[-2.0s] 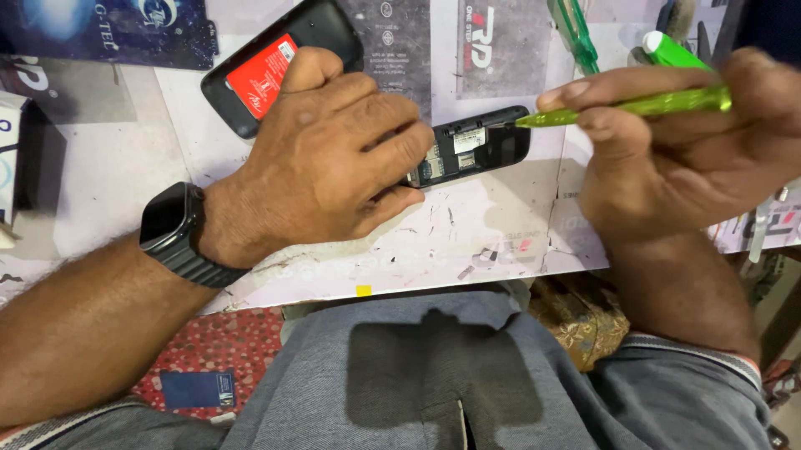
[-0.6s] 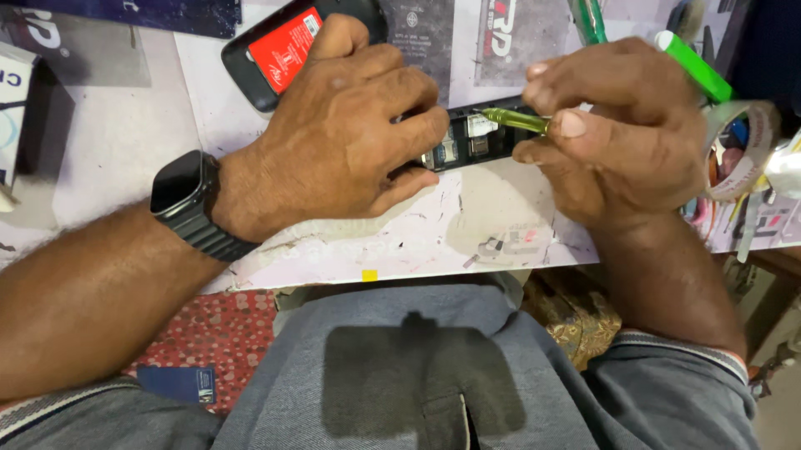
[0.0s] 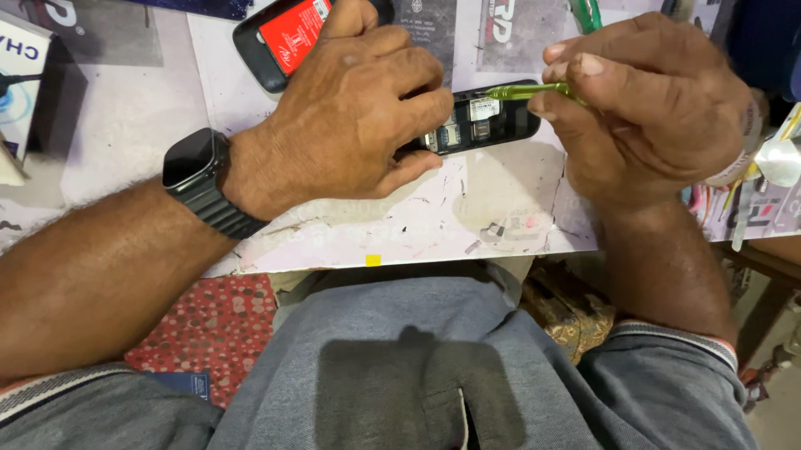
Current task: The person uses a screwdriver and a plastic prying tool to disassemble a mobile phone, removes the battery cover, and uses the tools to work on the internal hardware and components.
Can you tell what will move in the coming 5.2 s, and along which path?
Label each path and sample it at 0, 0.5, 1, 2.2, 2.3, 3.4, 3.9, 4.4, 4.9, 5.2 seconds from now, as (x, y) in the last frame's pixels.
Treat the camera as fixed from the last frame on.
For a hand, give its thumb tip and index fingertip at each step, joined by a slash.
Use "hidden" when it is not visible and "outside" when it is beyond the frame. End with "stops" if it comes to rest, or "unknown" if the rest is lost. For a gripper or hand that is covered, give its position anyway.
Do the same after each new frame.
black mobile phone with open back: (478, 117) (477, 118) (480, 117) (483, 117) (485, 117) (491, 109) (488, 84) stops
lime-green precision screwdriver: (544, 91) (537, 91) (542, 88) (549, 84) (551, 87) (597, 54) (608, 79) (583, 111) (540, 141) (532, 153)
left hand: (431, 167)/(438, 109) (430, 170)/(434, 113) (432, 167)/(438, 110) (432, 165)/(430, 115) (431, 164)/(433, 112) (435, 151)/(436, 101) (433, 136)/(438, 77) stops
right hand: (532, 98)/(576, 72) (514, 108)/(556, 74) (534, 98)/(566, 56) (532, 115)/(573, 73) (530, 118)/(578, 72) (617, 52)/(655, 19) (629, 61)/(689, 36) (587, 109)/(656, 78) (525, 164)/(568, 148) (537, 215)/(535, 187)

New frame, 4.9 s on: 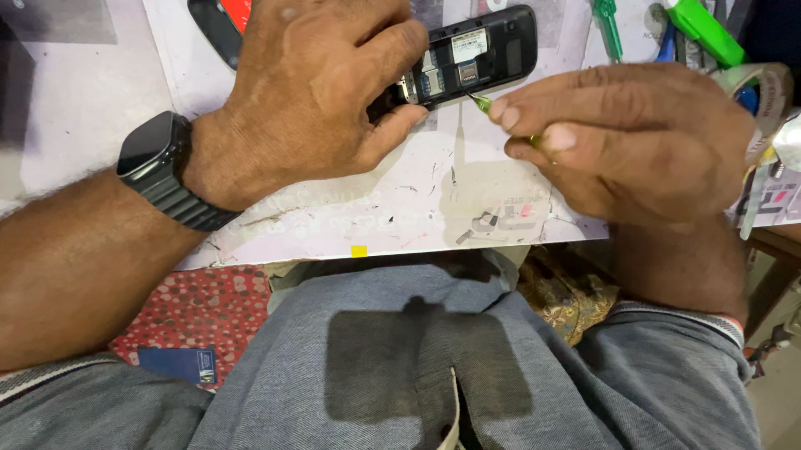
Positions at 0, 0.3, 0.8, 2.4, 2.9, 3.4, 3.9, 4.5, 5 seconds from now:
black mobile phone with open back: (466, 58) (468, 59) (468, 54) (441, 30) (418, 56) (421, 55) (420, 43) (431, 74) (410, 56)
lime-green precision screwdriver: (516, 125) (507, 139) (513, 113) outside (546, 17) (557, 39) (584, 27) (633, 50) (616, 45)
left hand: (409, 114)/(409, 50) (407, 118)/(409, 51) (407, 113)/(404, 47) (386, 112)/(413, 88) (414, 114)/(445, 31) (399, 95)/(445, 28) (415, 105)/(419, 0) (436, 136)/(434, 23) (409, 114)/(422, 17)
right hand: (503, 150)/(544, 133) (514, 206)/(511, 176) (520, 148)/(531, 135) outside unknown

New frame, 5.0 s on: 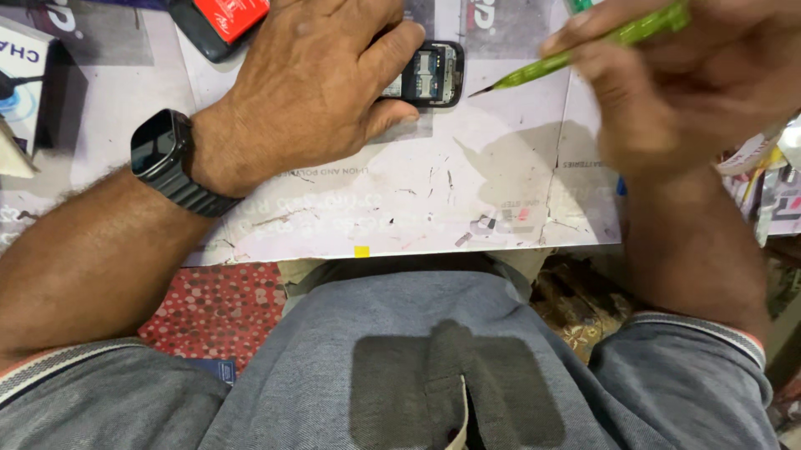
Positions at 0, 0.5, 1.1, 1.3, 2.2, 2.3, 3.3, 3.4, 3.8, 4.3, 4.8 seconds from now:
lime-green precision screwdriver: (582, 51) (543, 58) (540, 76) (537, 80) (547, 75) (544, 75) (537, 91) (534, 90) (529, 84) stops
right hand: (582, 42)/(660, 2) (543, 49)/outside (539, 75)/(625, 41) (528, 87)/(595, 51) (555, 70)/(617, 34) (551, 71)/(613, 35) (531, 104)/(584, 87) (525, 123)/(573, 80) (543, 81)/(572, 80) (534, 99)/(568, 61) (539, 97)/(554, 63)

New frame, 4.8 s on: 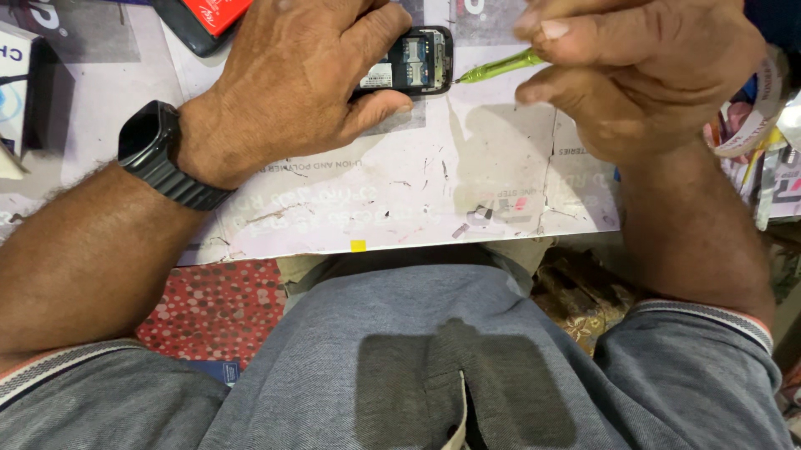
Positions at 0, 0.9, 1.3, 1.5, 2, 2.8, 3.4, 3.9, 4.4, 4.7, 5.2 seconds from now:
black mobile phone with open back: (390, 64) (389, 35) (392, 35) (396, 36) (395, 37) (392, 42) (392, 52) stops
lime-green precision screwdriver: (519, 61) (522, 30) (519, 25) (518, 34) (518, 35) (521, 44) (515, 57) (514, 53) (511, 52) (505, 52) (503, 54)
left hand: (398, 108)/(394, 25) (402, 87)/outside (403, 82)/outside (404, 85)/outside (405, 88)/outside (404, 93)/(404, 4) (405, 97)/(398, 15) (406, 92)/(400, 9) (405, 99)/(395, 16) (404, 100)/(393, 16) (406, 100)/(402, 11)
right hand: (526, 79)/(541, 43) (527, 31)/outside (518, 45)/(543, 3) (522, 32)/(548, 3) (519, 43)/(538, 11) (508, 65)/(543, 18) (523, 69)/(551, 33) (517, 65)/(553, 33) (527, 60)/(540, 31) (523, 51)/(538, 22) (521, 57)/(540, 30)

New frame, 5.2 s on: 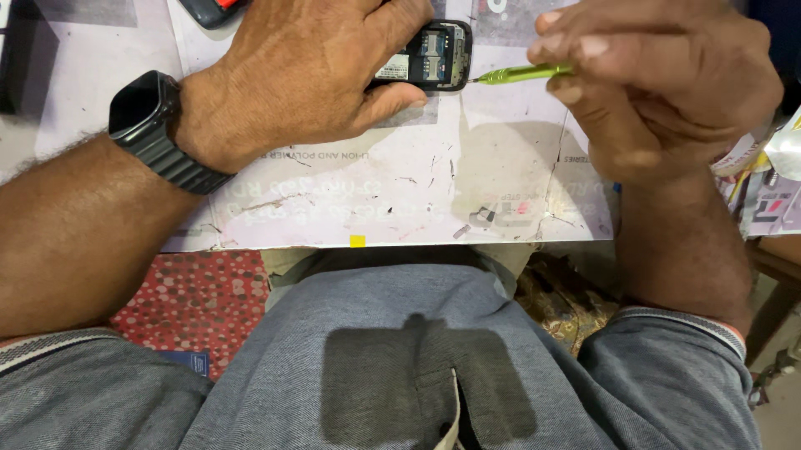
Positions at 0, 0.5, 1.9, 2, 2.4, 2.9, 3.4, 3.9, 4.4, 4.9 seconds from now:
black mobile phone with open back: (407, 56) (409, 56) (410, 54) (409, 54) (411, 55) (411, 54) (411, 54) (411, 54) (411, 81) (409, 80)
lime-green precision screwdriver: (532, 72) (536, 74) (543, 63) (541, 62) (542, 63) (540, 59) (540, 53) (560, 38) (555, 34) (565, 25)
left hand: (420, 105)/(425, 16) (419, 105)/(424, 19) (420, 102)/(421, 20) (420, 104)/(424, 17) (419, 104)/(422, 19) (421, 103)/(420, 20) (417, 102)/(421, 19) (418, 104)/(419, 17) (420, 105)/(410, 57) (399, 49)/(392, 33)
right hand: (548, 77)/(574, 53) (533, 92)/(564, 70) (546, 72)/(575, 30) (538, 71)/(572, 35) (542, 61)/(579, 22) (538, 67)/(565, 25) (543, 59)/(566, 19) (586, 31)/outside (576, 29)/outside (592, 18)/outside

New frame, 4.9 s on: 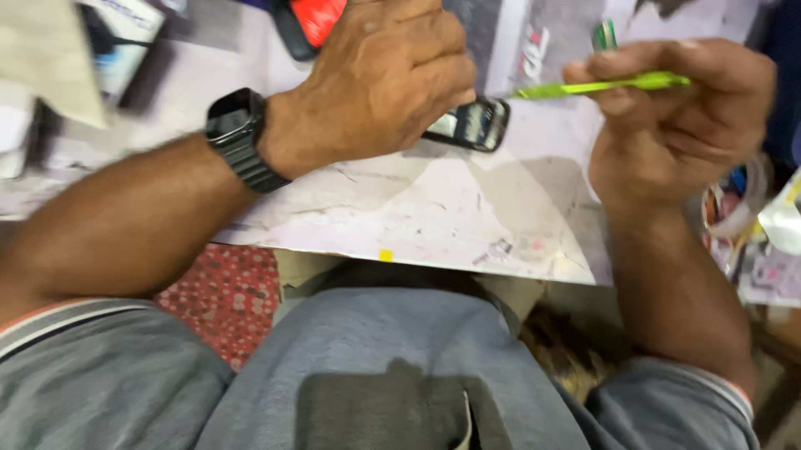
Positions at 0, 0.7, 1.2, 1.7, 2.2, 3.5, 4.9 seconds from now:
black mobile phone with open back: (456, 120) (428, 105) (450, 121) (448, 122) (456, 122) (451, 119) (444, 121)
lime-green precision screwdriver: (591, 87) (624, 51) (596, 86) (591, 85) (618, 94) (590, 98) (561, 99)
right hand: (613, 84)/(677, 50) (641, 40)/outside (602, 82)/(683, 39) (595, 81)/(663, 41) (630, 79)/(700, 51) (588, 99)/(648, 73) (548, 112)/(578, 84)

